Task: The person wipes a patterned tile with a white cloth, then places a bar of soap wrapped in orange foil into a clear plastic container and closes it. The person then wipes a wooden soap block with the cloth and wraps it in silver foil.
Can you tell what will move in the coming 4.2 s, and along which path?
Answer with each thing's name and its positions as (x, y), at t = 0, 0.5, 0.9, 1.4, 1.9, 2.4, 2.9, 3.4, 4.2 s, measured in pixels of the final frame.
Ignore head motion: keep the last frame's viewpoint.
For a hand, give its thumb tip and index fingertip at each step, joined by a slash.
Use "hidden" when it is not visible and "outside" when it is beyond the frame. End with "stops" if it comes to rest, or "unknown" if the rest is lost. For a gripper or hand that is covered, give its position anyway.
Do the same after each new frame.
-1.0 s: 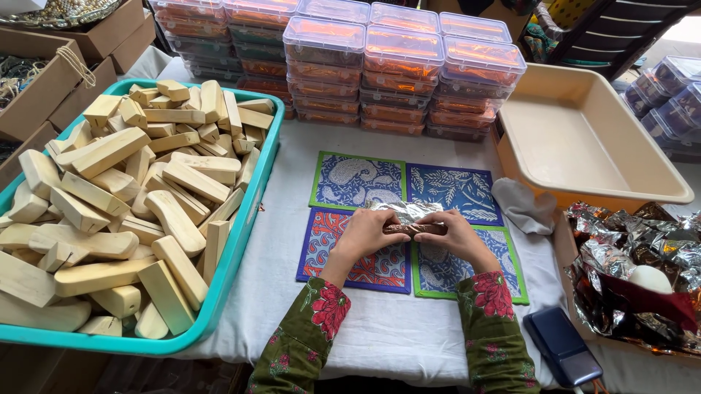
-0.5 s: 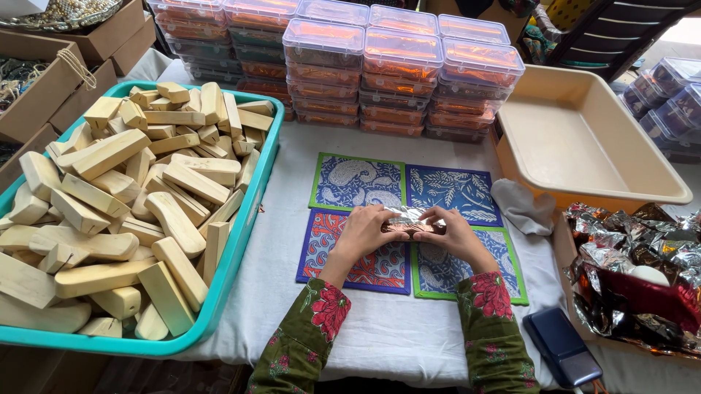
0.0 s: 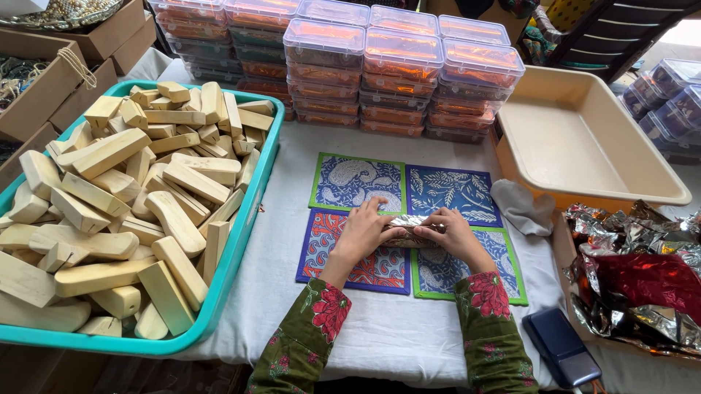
soap block in copper and silver foil: (412, 231) (410, 233) (415, 232) (412, 230) (411, 231) (417, 205) (419, 207) (414, 217) (410, 231)
left hand: (404, 231)/(396, 211) (405, 249)/(404, 223) (403, 249)/(402, 223) (402, 242)/(397, 222) (401, 243)/(393, 227) (409, 216)/(408, 215) (423, 227)/(424, 223) (380, 190)/(380, 182) (404, 228)/(400, 223)
right hand: (417, 233)/(422, 228) (414, 234)/(418, 223) (418, 253)/(416, 223) (417, 241)/(416, 225) (421, 229)/(422, 224) (440, 205)/(435, 192) (437, 202)/(427, 202) (428, 207)/(419, 210) (413, 231)/(410, 228)

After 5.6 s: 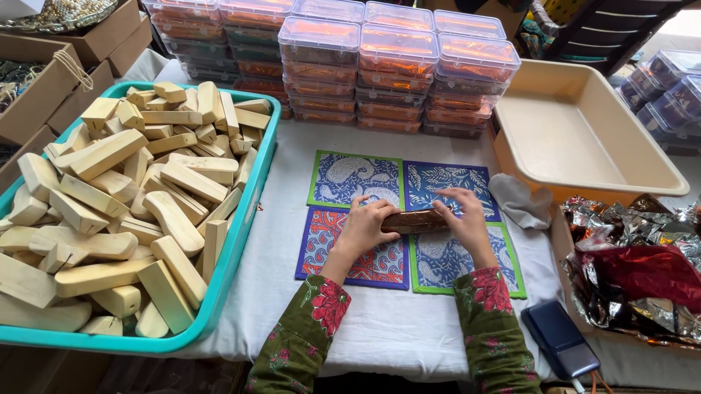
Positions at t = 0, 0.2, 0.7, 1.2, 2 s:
soap block in copper and silver foil: (415, 222) (415, 220) (406, 221) (406, 216) (347, 174)
left hand: (398, 236)/(399, 212) (397, 234)/(398, 212) (395, 236)/(395, 208) (390, 230)/(383, 201) (338, 176)/(319, 175)
right hand: (439, 201)/(442, 193) (431, 210)/(439, 199) (412, 237)/(411, 206) (415, 232)/(418, 204) (362, 171)/(373, 158)

